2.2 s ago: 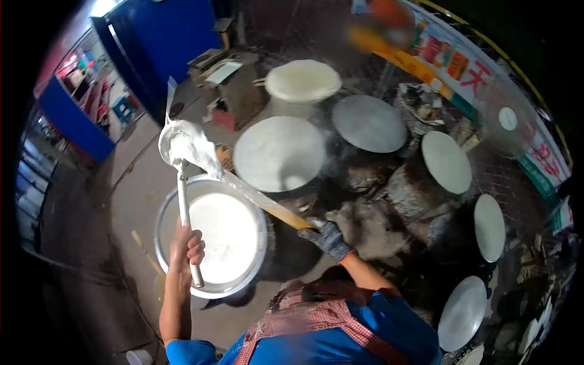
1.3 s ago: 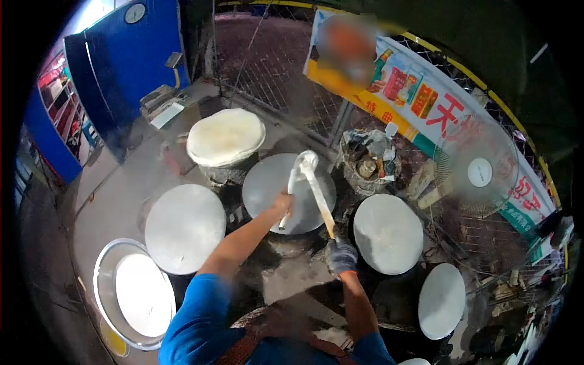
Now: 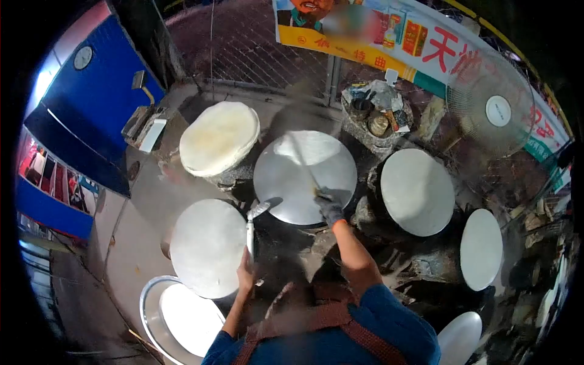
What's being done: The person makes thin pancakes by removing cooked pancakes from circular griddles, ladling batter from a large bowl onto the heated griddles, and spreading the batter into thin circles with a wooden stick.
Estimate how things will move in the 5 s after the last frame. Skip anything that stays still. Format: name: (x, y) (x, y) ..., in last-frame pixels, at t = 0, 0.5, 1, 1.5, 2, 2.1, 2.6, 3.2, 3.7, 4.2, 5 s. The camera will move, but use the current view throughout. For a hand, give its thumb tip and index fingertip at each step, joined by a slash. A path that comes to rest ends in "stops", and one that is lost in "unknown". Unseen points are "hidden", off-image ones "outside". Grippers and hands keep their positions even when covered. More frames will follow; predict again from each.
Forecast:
metal ladle with white handle: (250, 233) (252, 238) (258, 257) (257, 270) (255, 283) (256, 286) (257, 297) (241, 316) (232, 330) (251, 310) (276, 289)
long flat wooden spreading stick: (305, 168) (328, 165) (305, 163) (303, 180) (305, 166) (285, 163) (288, 184) (284, 227) (323, 222) (344, 190) (338, 149)
left hand: (254, 265)/(245, 248) (266, 271)/(253, 257) (281, 289)/(266, 278) (283, 296)/(266, 286) (283, 309)/(264, 301) (284, 310)/(265, 304) (284, 323)/(265, 316) (254, 349)/(241, 332) (252, 359)/(241, 341) (260, 339)/(256, 325) (287, 320)/(282, 309)
right hand: (328, 196)/(329, 192) (346, 185)/(342, 183) (338, 179)/(336, 179) (345, 181)/(341, 179) (338, 162)/(338, 164) (330, 163)/(333, 165) (335, 163)/(337, 166) (323, 256)/(329, 252) (338, 255)/(342, 255) (353, 220)/(357, 221) (356, 183)/(358, 181)

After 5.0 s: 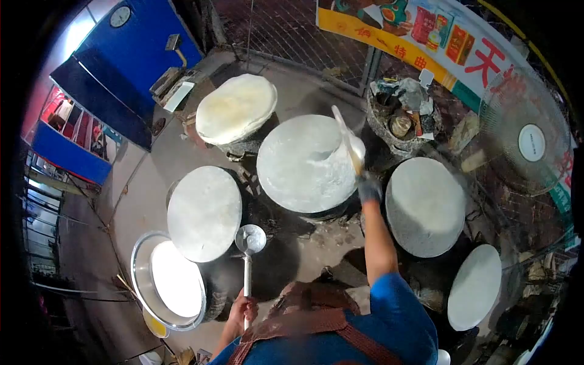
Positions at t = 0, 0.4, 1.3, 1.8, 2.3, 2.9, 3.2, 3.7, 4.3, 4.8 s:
metal ladle with white handle: (247, 269) (233, 274) (247, 207) (249, 239) (250, 280) (195, 322) (208, 314) (288, 304) (324, 303) (317, 305)
long flat wooden spreading stick: (348, 141) (348, 173) (330, 175) (302, 200) (333, 197) (230, 282) (241, 302) (379, 290) (432, 301) (389, 261)
left hand: (249, 301)/(248, 290) (237, 297)/(237, 288) (255, 223)/(252, 221) (259, 251)/(261, 249) (248, 302)/(253, 292) (198, 332)/(199, 330) (204, 324)/(203, 332) (273, 315)/(283, 311) (311, 313)/(320, 311) (305, 315)/(315, 314)
right hand: (359, 182)/(362, 180) (341, 206)/(347, 200) (360, 212)/(365, 207) (335, 249)/(340, 236) (344, 243)/(354, 236) (265, 306)/(271, 298) (279, 338)/(284, 327) (365, 341)/(367, 338) (419, 341)/(422, 340) (413, 300)/(420, 290)

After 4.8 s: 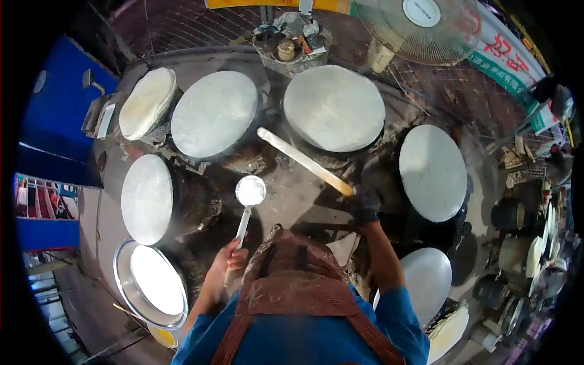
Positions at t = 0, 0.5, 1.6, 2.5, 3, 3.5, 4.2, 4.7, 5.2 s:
metal ladle with white handle: (243, 225) (230, 250) (163, 259) (151, 257) (152, 262) (151, 307) (143, 322) (84, 342) (108, 290)
long flat wooden spreading stick: (306, 162) (298, 153) (151, 58) (172, 67) (145, 95) (133, 255) (147, 296) (83, 289) (133, 266)
thin round pancake: (334, 108) (333, 105) (221, 62) (150, 103) stops
left hand: (236, 240)/(245, 236) (227, 268)/(234, 264) (170, 275)/(170, 268) (159, 266)/(157, 257) (160, 271)/(158, 262) (157, 310)/(155, 306) (141, 321)/(143, 321) (94, 347)/(92, 342) (114, 302)/(115, 294)
right hand: (354, 195)/(356, 182) (352, 139)/(347, 132) (177, 28)/(179, 24) (172, 101)/(174, 101) (142, 120)/(147, 124) (135, 232)/(136, 226) (156, 293)/(155, 282) (111, 292)/(109, 283) (164, 283)/(166, 274)

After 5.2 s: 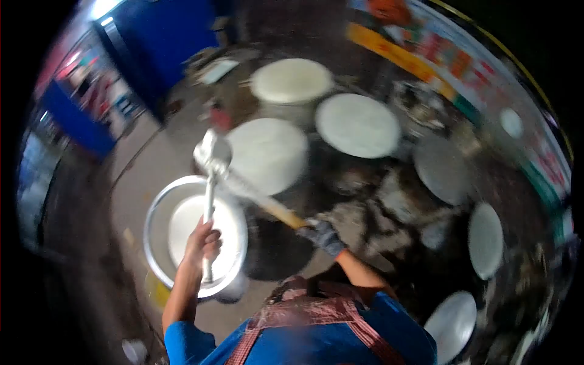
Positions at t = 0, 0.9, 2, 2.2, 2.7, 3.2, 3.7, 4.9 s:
metal ladle with white handle: (209, 201) (448, 160) (401, 157) (404, 156) (406, 160) (399, 175) (376, 183) (376, 182)
long flat wooden spreading stick: (260, 198) (463, 185) (464, 176) (445, 160) (473, 171) (447, 160) (441, 170) (433, 171)
left hand: (207, 220)/(215, 213) (446, 168)/(445, 156) (389, 172)/(390, 161) (393, 172)/(395, 160) (400, 184)/(399, 168) (398, 200)/(394, 190) (375, 209)/(373, 203) (379, 212)/(375, 199)
right hand: (300, 232)/(302, 225) (458, 225)/(460, 219) (455, 196)/(454, 193) (453, 199)/(452, 198) (470, 189)/(467, 189) (461, 191)/(459, 190) (466, 194)/(464, 195) (472, 188)/(472, 190)

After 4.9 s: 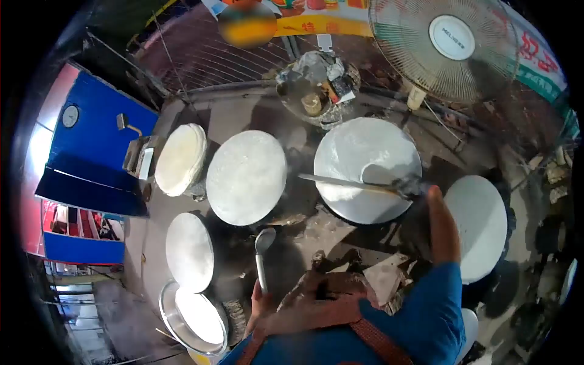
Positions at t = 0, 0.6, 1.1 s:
metal ladle with white handle: (260, 260) (237, 267) (235, 281)
long flat wooden spreading stick: (351, 184) (332, 215) (372, 225)
left hand: (270, 293)/(264, 279) (237, 299)/(234, 279) (231, 309)/(235, 292)
right hand: (424, 179)/(426, 177) (337, 267)/(347, 262) (367, 267)/(366, 267)

